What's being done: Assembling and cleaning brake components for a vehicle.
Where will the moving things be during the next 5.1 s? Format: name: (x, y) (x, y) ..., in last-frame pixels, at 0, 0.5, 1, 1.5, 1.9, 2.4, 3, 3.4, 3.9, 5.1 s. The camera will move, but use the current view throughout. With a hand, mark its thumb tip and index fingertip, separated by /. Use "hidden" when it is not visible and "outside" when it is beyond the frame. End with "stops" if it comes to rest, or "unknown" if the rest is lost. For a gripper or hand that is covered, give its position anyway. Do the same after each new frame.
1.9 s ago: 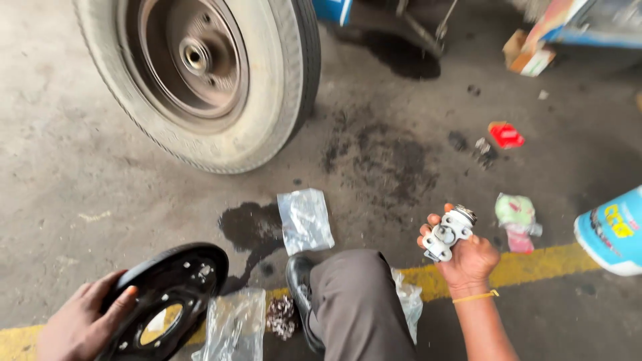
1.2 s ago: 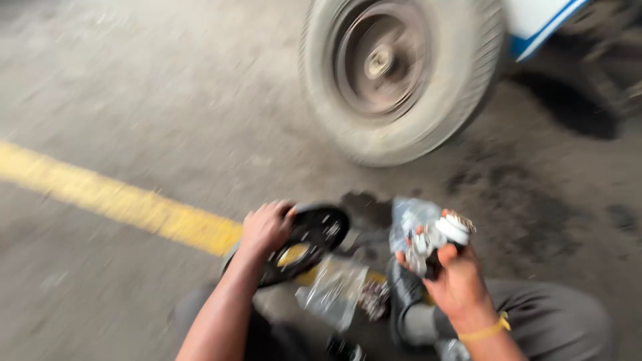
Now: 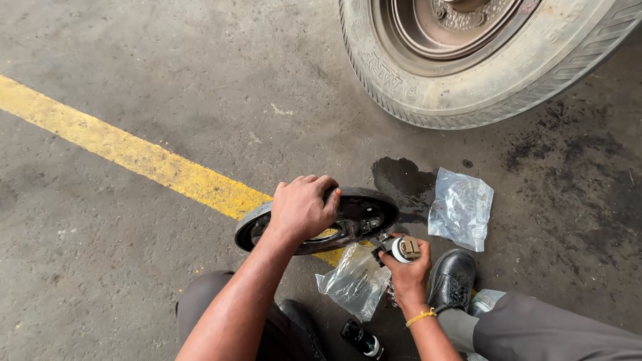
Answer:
black round brake backing plate: (319, 223) (319, 219) (320, 223) (331, 263) (352, 285) (357, 300) (356, 268) (347, 275) (354, 294) (354, 294)
silver and black brake wheel cylinder: (398, 250) (391, 252) (399, 263) (420, 294) (418, 311) (415, 317) (540, 351) (508, 320) (500, 337) outside
left hand: (338, 193)/(333, 189) (344, 202)/(337, 196) (346, 213)/(365, 193) (366, 263)/(378, 241) (366, 296)/(380, 273) (384, 315)/(389, 294) (397, 274)/(391, 257) (395, 289)/(394, 265) outside outside
right hand: (380, 253)/(402, 239) (373, 253)/(399, 244) (383, 268)/(405, 253) (423, 306)/(427, 265) (418, 322)/(422, 282) (412, 330)/(417, 286) outside/(555, 297) (512, 344)/(518, 277) outside/(505, 291) outside/(473, 318)

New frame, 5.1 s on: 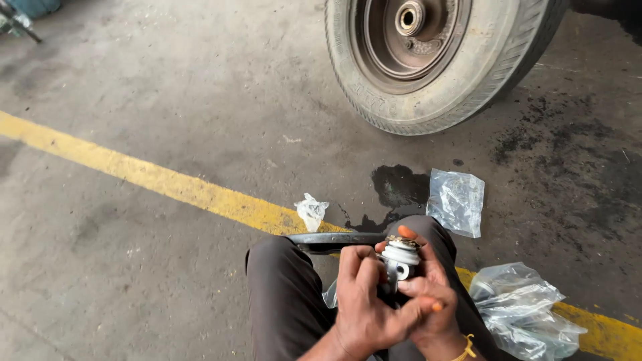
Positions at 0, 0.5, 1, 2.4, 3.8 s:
black round brake backing plate: (336, 242) (336, 242) (351, 239) (350, 218) (332, 244)
silver and black brake wheel cylinder: (398, 263) (414, 264) (480, 234) (390, 232) (390, 234)
left hand: (439, 312)/(385, 276) (454, 306)/(401, 293) (366, 254)/(351, 221) (350, 219)/(338, 214) (345, 204)/(343, 207)
right hand: (410, 285)/(401, 231) (429, 283)/(432, 228) (500, 236)/(494, 208) (383, 239)/(394, 224) (374, 237)/(388, 226)

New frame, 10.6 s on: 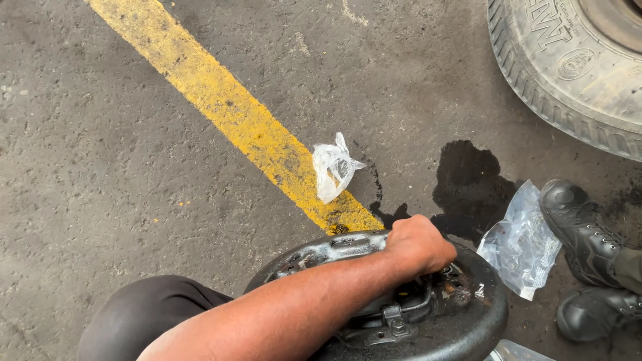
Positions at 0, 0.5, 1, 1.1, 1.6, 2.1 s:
black round brake backing plate: (379, 306) (380, 310) (378, 318) (373, 309) (370, 285) (371, 297)
silver and black brake wheel cylinder: hidden hidden hidden (456, 301) (448, 286) (461, 297)
left hand: (443, 253)/(424, 246) (434, 259)/(417, 250) (433, 261)/(415, 255) (432, 260)/(425, 254) (423, 254)/(432, 251) (427, 259)/(431, 249)

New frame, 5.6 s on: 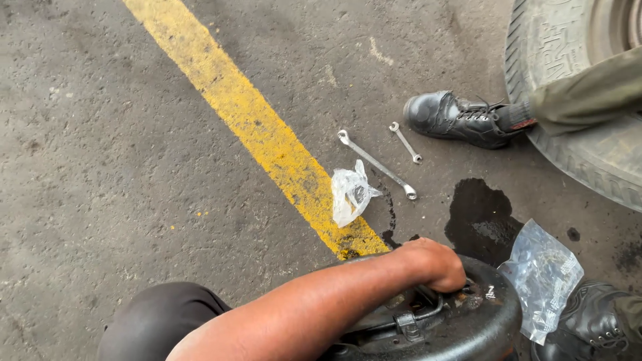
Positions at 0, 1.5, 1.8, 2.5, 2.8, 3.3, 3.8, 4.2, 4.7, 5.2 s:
black round brake backing plate: (401, 321) (400, 307) (401, 308) (397, 311) (382, 311) (357, 298) (368, 339) (363, 353) (347, 344) (359, 354)
silver and black brake wheel cylinder: hidden hidden hidden hidden (466, 296) (459, 284) (416, 297) (406, 304) (406, 308) (411, 291)
left hand: (454, 279)/(442, 275) (448, 261)/(435, 259) (446, 257)/(433, 257) (443, 261)/(434, 258) (432, 257)/(428, 252) (413, 249)/(401, 240) (372, 269)/(366, 261) (370, 286)/(365, 276) (352, 274)/(351, 261) (361, 289)/(358, 276)

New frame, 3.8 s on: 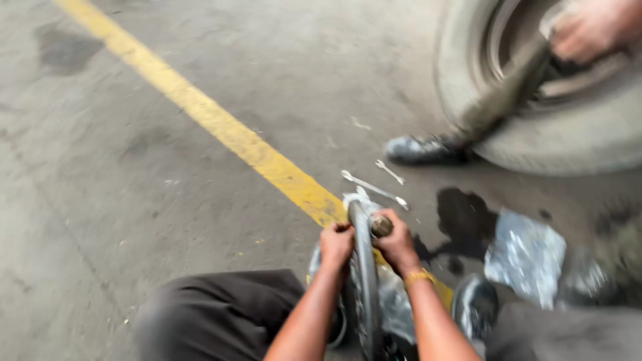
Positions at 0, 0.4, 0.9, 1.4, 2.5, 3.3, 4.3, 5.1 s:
black round brake backing plate: (365, 281) (363, 290) (353, 293) (358, 288) stops
left hand: (355, 227)/(353, 225) (356, 238)/(352, 234) (345, 238)/(345, 232) (349, 239)/(347, 233) (353, 237)/(353, 232) (352, 237)/(348, 239) (352, 233)/(345, 230) (351, 238)/(340, 232)

